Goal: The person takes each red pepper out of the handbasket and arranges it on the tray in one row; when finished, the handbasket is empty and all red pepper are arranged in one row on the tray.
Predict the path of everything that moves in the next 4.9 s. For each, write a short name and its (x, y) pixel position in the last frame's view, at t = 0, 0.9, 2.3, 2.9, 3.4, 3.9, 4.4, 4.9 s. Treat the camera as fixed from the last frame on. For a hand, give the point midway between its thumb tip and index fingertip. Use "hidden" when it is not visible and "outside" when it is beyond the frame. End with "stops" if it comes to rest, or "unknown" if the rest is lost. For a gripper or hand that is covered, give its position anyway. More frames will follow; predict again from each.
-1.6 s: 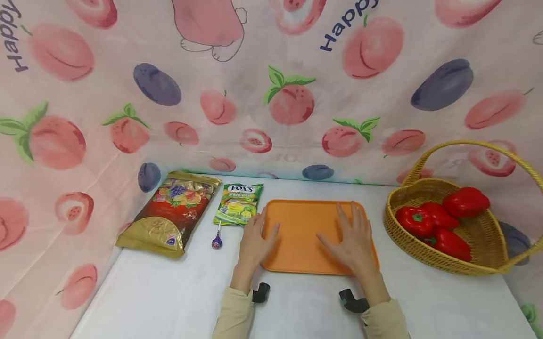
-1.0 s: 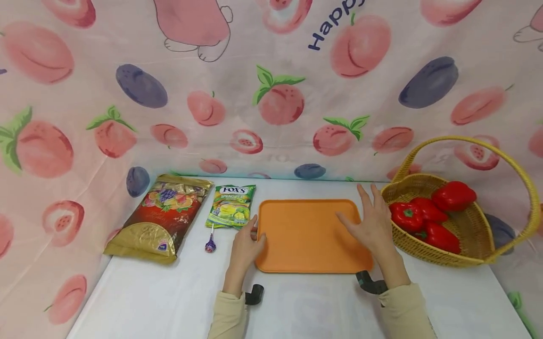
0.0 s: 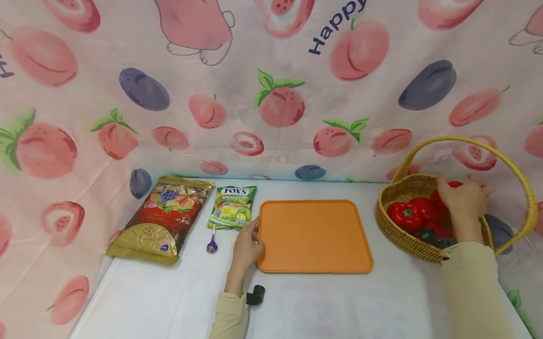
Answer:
red bell pepper: (448, 195) (448, 195) (381, 176) (315, 190) (286, 202) (277, 204) stops
right hand: (457, 177) (462, 188) (389, 174) (320, 188) (290, 201) (280, 203) stops

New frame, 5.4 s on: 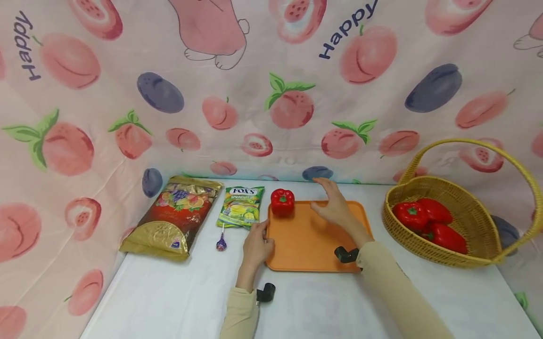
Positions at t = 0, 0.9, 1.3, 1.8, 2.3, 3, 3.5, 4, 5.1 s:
red bell pepper: (411, 216) (411, 216) (411, 216) (410, 216) (411, 215) (409, 202) (398, 190) (366, 192) (320, 203)
right hand: (312, 191) (392, 186) (407, 195) (408, 207) (409, 214) (410, 198) (402, 185) (371, 186) (322, 197)

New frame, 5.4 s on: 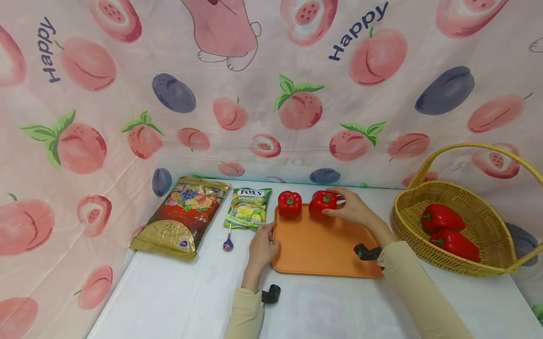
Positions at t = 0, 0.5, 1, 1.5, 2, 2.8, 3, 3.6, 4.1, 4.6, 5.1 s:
right hand: (325, 200) (319, 202) (316, 202) (315, 202) (318, 199) (358, 194) (369, 193) (403, 191) (428, 202) (435, 213) (435, 208)

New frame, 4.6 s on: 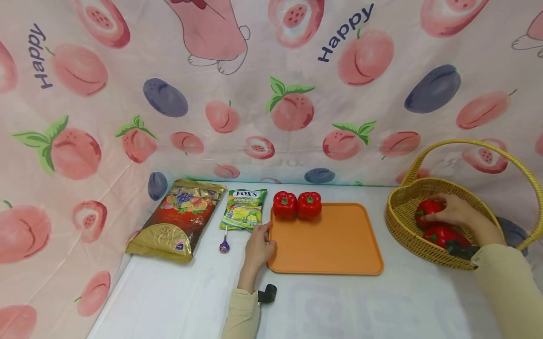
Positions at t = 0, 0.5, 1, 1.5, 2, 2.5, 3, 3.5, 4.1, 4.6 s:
red bell pepper: (431, 213) (427, 211) (422, 202) (409, 189) (376, 187) (348, 194) (337, 205) stops
right hand: (427, 208) (427, 203) (424, 193) (415, 179) (383, 179) (353, 188) (341, 198) (339, 199) (341, 197) (361, 192)

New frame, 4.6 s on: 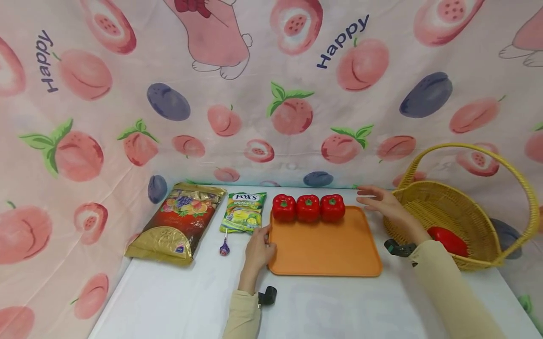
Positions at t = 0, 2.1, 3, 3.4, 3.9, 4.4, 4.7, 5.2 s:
red bell pepper: (449, 241) hidden (418, 214) (414, 206) (403, 196) (384, 189) (369, 190) (364, 198)

